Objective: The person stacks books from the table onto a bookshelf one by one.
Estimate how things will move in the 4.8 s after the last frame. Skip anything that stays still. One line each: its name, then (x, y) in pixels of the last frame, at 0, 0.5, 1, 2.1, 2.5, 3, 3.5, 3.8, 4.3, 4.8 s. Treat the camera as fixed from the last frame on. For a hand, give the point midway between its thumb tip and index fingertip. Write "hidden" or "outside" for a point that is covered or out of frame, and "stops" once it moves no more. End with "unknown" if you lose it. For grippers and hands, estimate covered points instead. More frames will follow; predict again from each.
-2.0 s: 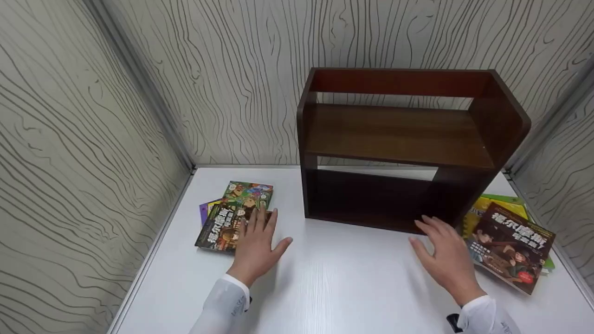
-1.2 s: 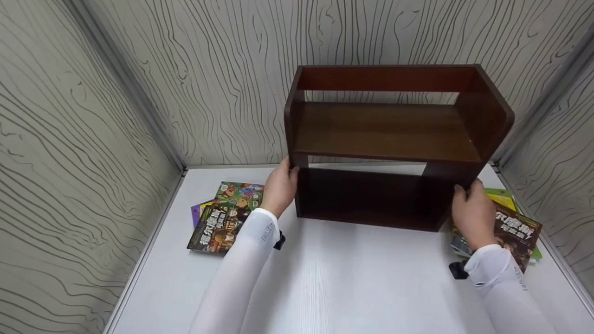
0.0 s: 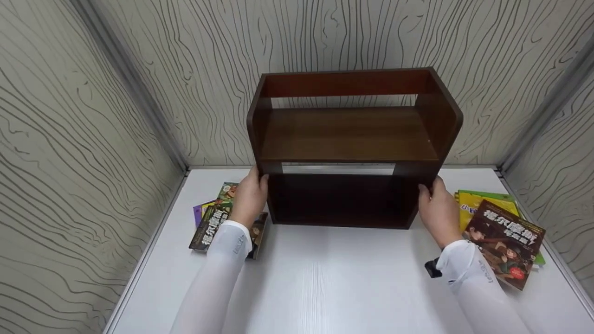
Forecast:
reddish-brown illustrated book: (500, 243) (500, 243) (500, 243) (494, 243) (494, 245) (487, 249) (473, 254) (461, 260) (436, 274) (407, 277)
left hand: (273, 178) (273, 185) (308, 234) (405, 321) (409, 320) unknown
right hand: (431, 188) (430, 198) (426, 228) (518, 234) (506, 245) (505, 245) (490, 253) (475, 258) (458, 271) (436, 278)

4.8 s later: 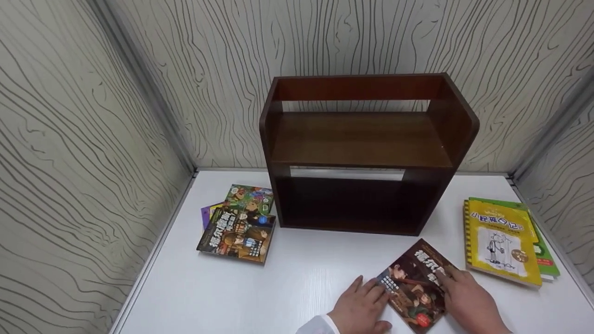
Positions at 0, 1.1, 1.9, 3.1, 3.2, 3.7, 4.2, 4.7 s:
reddish-brown illustrated book: (419, 285) (358, 270) (353, 268) (355, 266) (356, 266) (356, 264) (356, 262) (359, 253)
left hand: (397, 314) (331, 270) (328, 274) (320, 281) (319, 281) (326, 280) (326, 277) (325, 268)
right hand: (447, 287) (393, 286) (397, 282) (410, 282) (409, 281) (400, 281) (402, 278) (408, 271)

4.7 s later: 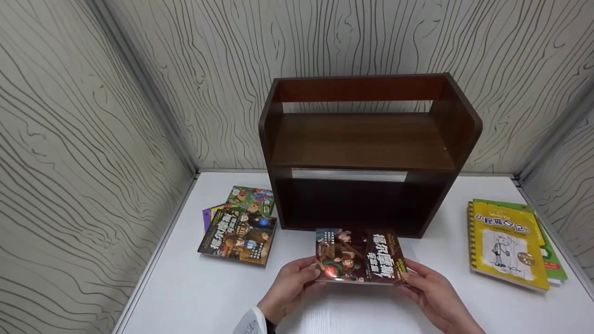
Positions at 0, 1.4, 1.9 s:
reddish-brown illustrated book: (360, 256) (373, 204) (376, 164)
left hand: (326, 271) (324, 223) (324, 186)
right hand: (411, 274) (441, 223) (449, 184)

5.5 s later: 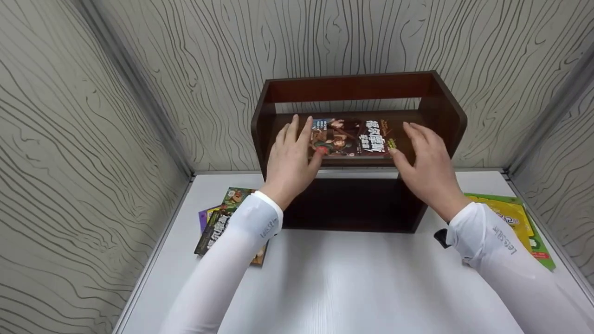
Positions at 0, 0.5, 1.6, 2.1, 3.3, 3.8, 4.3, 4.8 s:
yellow diary book: (504, 224) (504, 224) (504, 224) (504, 224) (493, 233) (488, 240) (486, 242) (460, 258)
left hand: (325, 142) (330, 173) unknown
right hand: (404, 145) (394, 173) (392, 248) (419, 254) (506, 241) (500, 248) (502, 243) (476, 259)

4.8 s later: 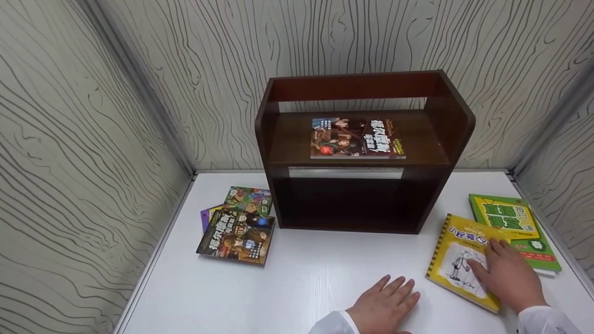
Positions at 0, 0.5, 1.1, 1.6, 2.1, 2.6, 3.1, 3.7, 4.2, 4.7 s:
yellow diary book: (468, 262) (446, 278) (442, 281) (424, 284) (403, 282) (382, 274) (361, 265) stops
left hand: (424, 323) (429, 330) (425, 332) (403, 317) (380, 295) (357, 274) (337, 259) (336, 264) (325, 268) (320, 270)
right hand: (481, 262) (459, 275) (462, 269) (457, 279) (442, 290) (419, 294) (397, 290) (400, 276) (412, 280) (415, 278)

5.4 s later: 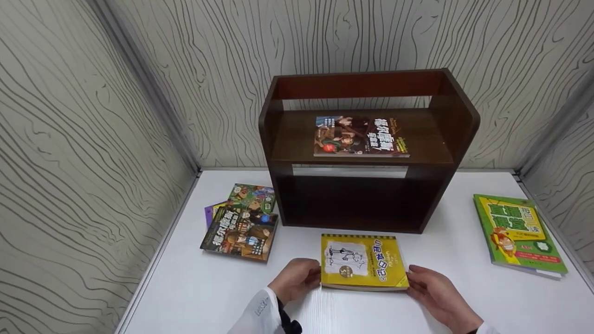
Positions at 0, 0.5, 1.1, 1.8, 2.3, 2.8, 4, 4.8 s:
yellow diary book: (363, 262) (362, 260) (366, 255) (370, 239) (375, 225) (380, 193) (367, 130) (363, 131)
left hand: (330, 273) (332, 271) (331, 266) (327, 253) (325, 241) (323, 213) (322, 147) (324, 142)
right hand: (418, 278) (408, 277) (415, 269) (427, 256) (440, 243) (453, 212) (423, 146) (414, 143)

